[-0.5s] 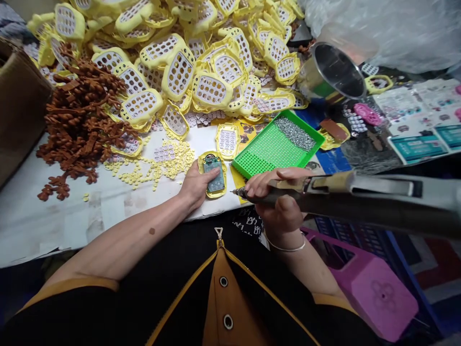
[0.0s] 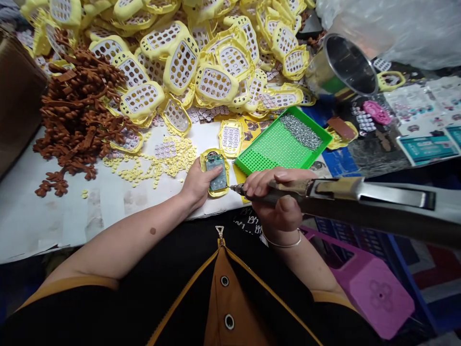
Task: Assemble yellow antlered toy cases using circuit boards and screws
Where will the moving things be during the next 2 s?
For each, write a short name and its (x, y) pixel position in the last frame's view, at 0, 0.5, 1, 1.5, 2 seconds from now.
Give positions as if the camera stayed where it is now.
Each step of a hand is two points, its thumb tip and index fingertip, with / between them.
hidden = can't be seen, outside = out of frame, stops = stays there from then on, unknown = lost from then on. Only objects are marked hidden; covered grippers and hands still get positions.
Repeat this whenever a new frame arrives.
electric screwdriver: (353, 203) (351, 206) (369, 191) (383, 167) (364, 198)
right hand: (281, 200)/(279, 181) (284, 197)/(277, 189) (355, 201)/(297, 170) outside/(333, 137) (288, 195)/(287, 174)

